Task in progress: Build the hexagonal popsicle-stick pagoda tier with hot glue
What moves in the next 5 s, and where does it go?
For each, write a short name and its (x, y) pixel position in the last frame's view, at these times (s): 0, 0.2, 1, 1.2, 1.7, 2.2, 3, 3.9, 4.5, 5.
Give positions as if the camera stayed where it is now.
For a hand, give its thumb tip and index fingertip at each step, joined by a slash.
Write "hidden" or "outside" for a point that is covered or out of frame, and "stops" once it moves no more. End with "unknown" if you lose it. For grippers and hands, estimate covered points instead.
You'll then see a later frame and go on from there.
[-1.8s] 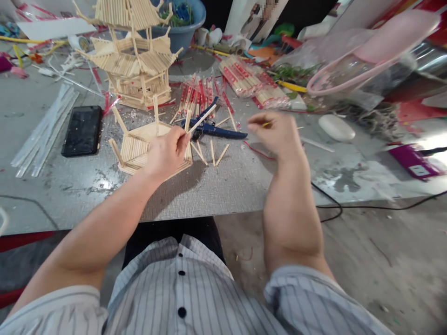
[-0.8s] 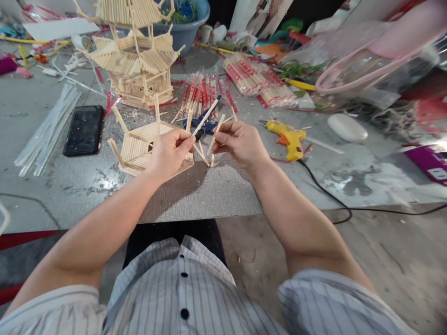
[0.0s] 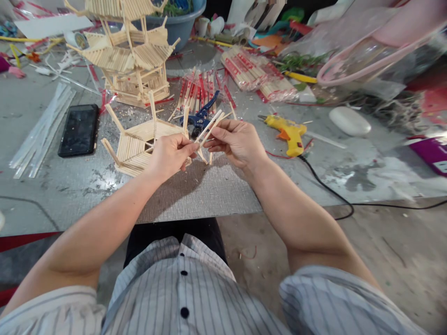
right hand: (205, 126)/(208, 130) (205, 127)/(208, 131) (203, 128)/(208, 129) (206, 126)/(208, 127) (223, 113)/(217, 117) (223, 116)/(222, 121) (218, 118)/(219, 125) stops

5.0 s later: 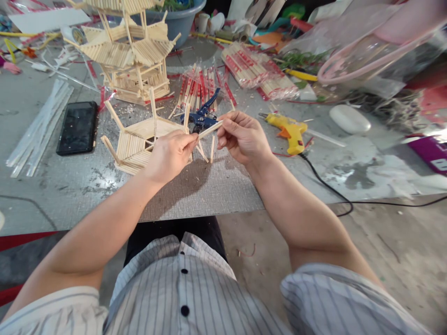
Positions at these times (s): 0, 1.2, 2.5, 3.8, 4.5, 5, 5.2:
long wooden stick bundle: (210, 128) (211, 128) (181, 98) (184, 97) (188, 107) stops
yellow hot glue gun: (290, 130) (290, 130) (284, 126) hidden (259, 99) (240, 117) (238, 120)
left hand: (197, 139)/(197, 149) (198, 134)/(199, 145) (178, 121)/(182, 122) (179, 119)/(181, 130) (183, 125)/(184, 135) stops
right hand: (219, 115)/(221, 122) (225, 117)/(222, 119) (276, 138)/(292, 124) unknown

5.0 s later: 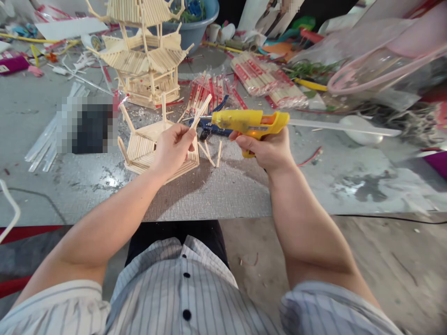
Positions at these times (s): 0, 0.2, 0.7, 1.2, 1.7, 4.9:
yellow hot glue gun: (250, 124) (248, 126) (249, 126) (250, 125) (253, 122) (298, 131)
right hand: (232, 138)/(238, 135) (229, 139)/(237, 135) (227, 140)/(237, 133) (229, 137)/(237, 132) (232, 134)/(237, 130) (286, 138)/(338, 125)

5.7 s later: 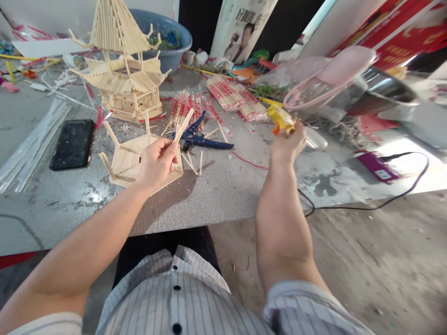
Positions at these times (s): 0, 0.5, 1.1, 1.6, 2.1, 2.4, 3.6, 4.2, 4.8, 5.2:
long wooden stick bundle: (183, 127) (180, 125) (180, 125) (181, 125) (183, 128) (190, 134) (199, 147) stops
short wooden stick: (201, 163) (201, 163) (201, 163) (201, 163) (245, 170) (224, 148) (203, 149) (204, 150) hidden hidden
yellow hot glue gun: (281, 119) (284, 110) (275, 116) (261, 136) (262, 143) stops
left hand: (177, 145)/(177, 153) (176, 144)/(176, 152) (175, 143)/(175, 152) (176, 143)/(175, 152) (177, 145)/(180, 152) (182, 150)/(185, 156) (190, 161)/(191, 168) (192, 162)/(195, 168) (198, 164)/(194, 167) (194, 160)/(192, 166)
right hand: (282, 133)/(291, 125) (284, 130)/(294, 119) (276, 133)/(283, 124) (262, 139)/(269, 134) (244, 158)/(242, 158) (230, 134)/(232, 134) (213, 133)/(216, 137) (213, 134)/(215, 139) (211, 135)/(215, 139) (210, 140)/(211, 132)

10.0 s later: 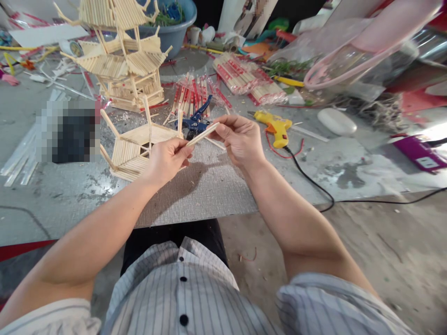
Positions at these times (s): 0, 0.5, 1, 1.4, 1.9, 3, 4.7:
long wooden stick bundle: (203, 134) (200, 132) (191, 129) (185, 135) (182, 134) (202, 144) (92, 110)
yellow hot glue gun: (276, 127) (276, 127) (276, 127) (276, 127) (276, 127) (276, 127) (304, 55)
left hand: (192, 148)/(192, 151) (193, 143)/(191, 137) (184, 126)/(177, 125) (181, 123)/(174, 130) (172, 117)/(168, 131) (195, 154)/(193, 153) (91, 102)/(80, 107)
right hand: (214, 126)/(215, 122) (217, 120)/(214, 122) (206, 137)/(207, 134) (198, 147)/(198, 143) (204, 138)/(198, 143) (208, 131)/(207, 133) (306, 68)/(287, 88)

